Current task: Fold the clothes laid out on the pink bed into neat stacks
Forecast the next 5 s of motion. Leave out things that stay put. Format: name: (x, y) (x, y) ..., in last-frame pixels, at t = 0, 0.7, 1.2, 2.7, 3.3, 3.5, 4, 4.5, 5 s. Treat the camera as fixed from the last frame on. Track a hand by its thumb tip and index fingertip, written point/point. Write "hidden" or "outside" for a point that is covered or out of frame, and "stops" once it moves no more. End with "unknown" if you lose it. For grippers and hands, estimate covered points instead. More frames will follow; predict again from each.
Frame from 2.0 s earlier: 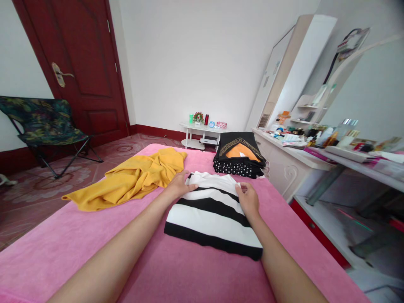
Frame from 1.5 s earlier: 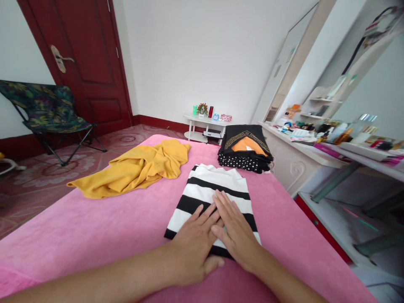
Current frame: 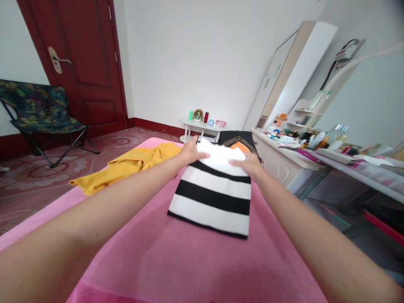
black and white striped top: (215, 187) (210, 218) (208, 214) (206, 213) (219, 210) (221, 209) (237, 203) (277, 213) (275, 215)
left hand: (209, 154)/(197, 137) (189, 220)/(198, 221) (211, 204)/(212, 187) (189, 186)/(179, 175) (218, 189)/(219, 178) (220, 195)/(223, 185) (205, 193)/(208, 185) stops
right hand: (229, 160)/(234, 156) (244, 216)/(233, 206) (210, 195)/(211, 183) (222, 188)/(232, 183) (219, 184)/(214, 177) (219, 192)/(215, 182) (237, 190)/(236, 190) (266, 190)/(276, 189) (284, 196)/(284, 190)

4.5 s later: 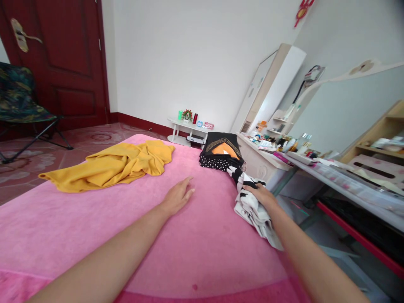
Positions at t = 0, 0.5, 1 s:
right hand: (246, 185)/(254, 185) (261, 190)/(261, 186) unknown

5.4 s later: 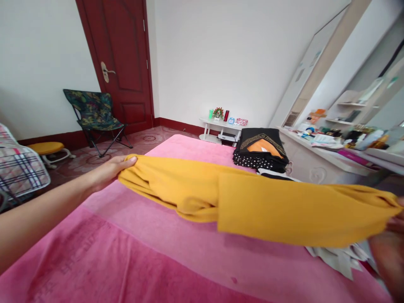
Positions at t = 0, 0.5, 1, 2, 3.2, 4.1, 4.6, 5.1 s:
yellow long-sleeved top: (243, 205) (201, 239) (206, 242) (207, 173) (203, 174) (192, 215) (188, 211) (189, 212)
left hand: (141, 161)/(146, 163) (155, 182)/(156, 171) (150, 204)/(156, 198) (186, 200)/(195, 190) (207, 200)/(218, 190) (152, 216)/(156, 217) (153, 182)/(157, 172) (156, 177)/(156, 175)

